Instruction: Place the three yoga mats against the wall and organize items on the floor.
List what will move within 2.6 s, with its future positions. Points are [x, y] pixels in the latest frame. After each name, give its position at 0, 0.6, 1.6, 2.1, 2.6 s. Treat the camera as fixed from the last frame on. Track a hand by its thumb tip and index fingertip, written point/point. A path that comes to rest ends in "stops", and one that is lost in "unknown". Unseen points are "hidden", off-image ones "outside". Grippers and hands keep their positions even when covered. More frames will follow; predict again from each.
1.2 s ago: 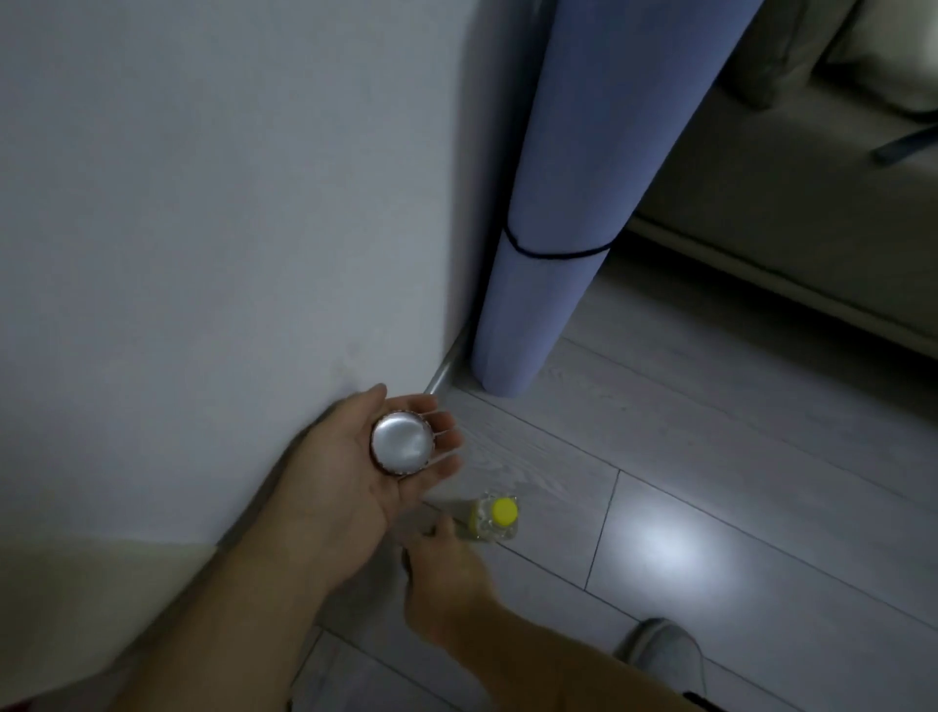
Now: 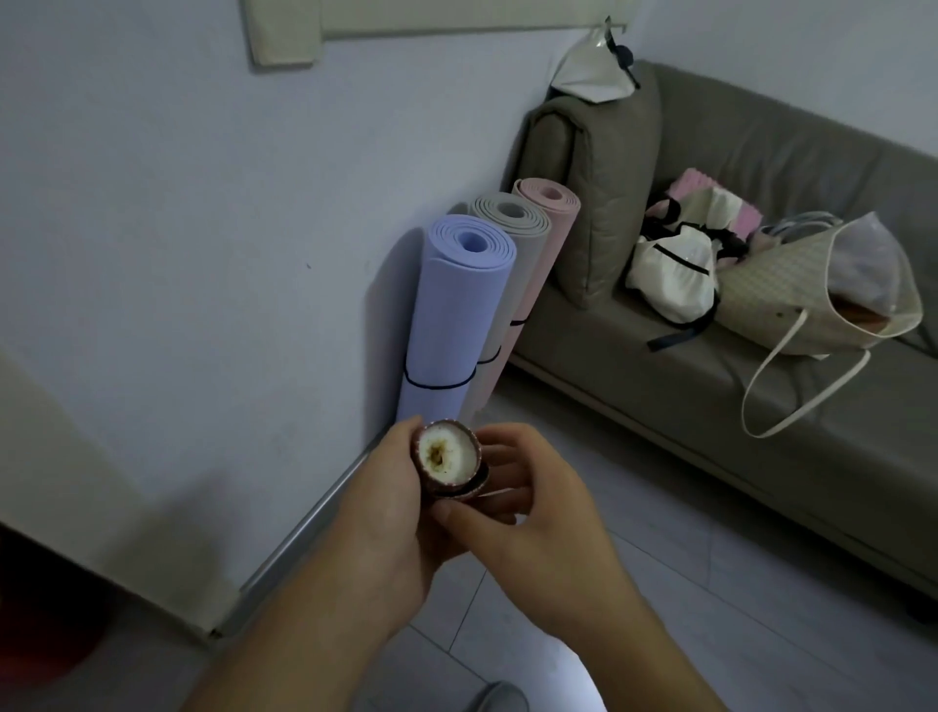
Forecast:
small round candle tin: [446, 455] [432, 445] [451, 448] [472, 475] [381, 411]
round patterned tin lid: [467, 483] [481, 439] [449, 435] [471, 469] [382, 406]
left hand: [438, 428]/[493, 450] [410, 413]/[464, 438] [474, 421]/[516, 443] [474, 404]/[490, 489] [371, 367]/[403, 418]
right hand: [439, 514]/[464, 449] [461, 482]/[485, 433] [487, 439]/[462, 427] [491, 426]/[464, 451] [448, 470]/[434, 466]

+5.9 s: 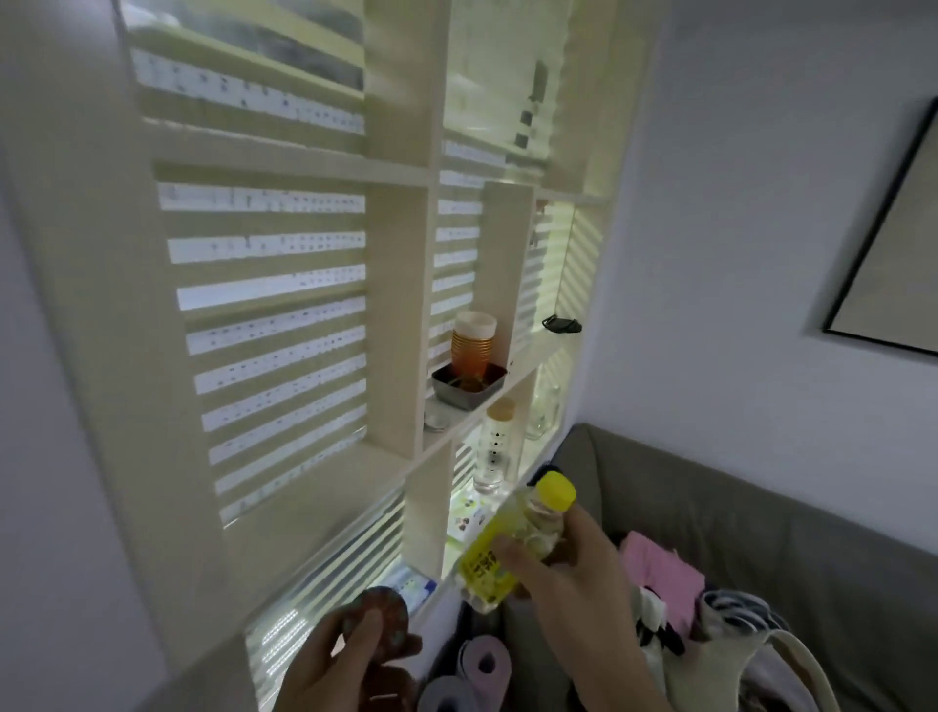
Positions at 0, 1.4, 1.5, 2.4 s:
small round candle tin: [377, 622] [408, 654] [394, 683] outside
round patterned tin lid: [377, 615] [405, 648] [390, 677] [283, 711]
plastic bottle with yellow cap and label: [510, 545] [359, 409] stops
left hand: [387, 608]/[405, 610] [399, 633]/[415, 645] [392, 662]/[384, 654] outside
right hand: [493, 552]/[513, 526] [396, 704]/[381, 632] outside/[380, 656] outside/[317, 692]

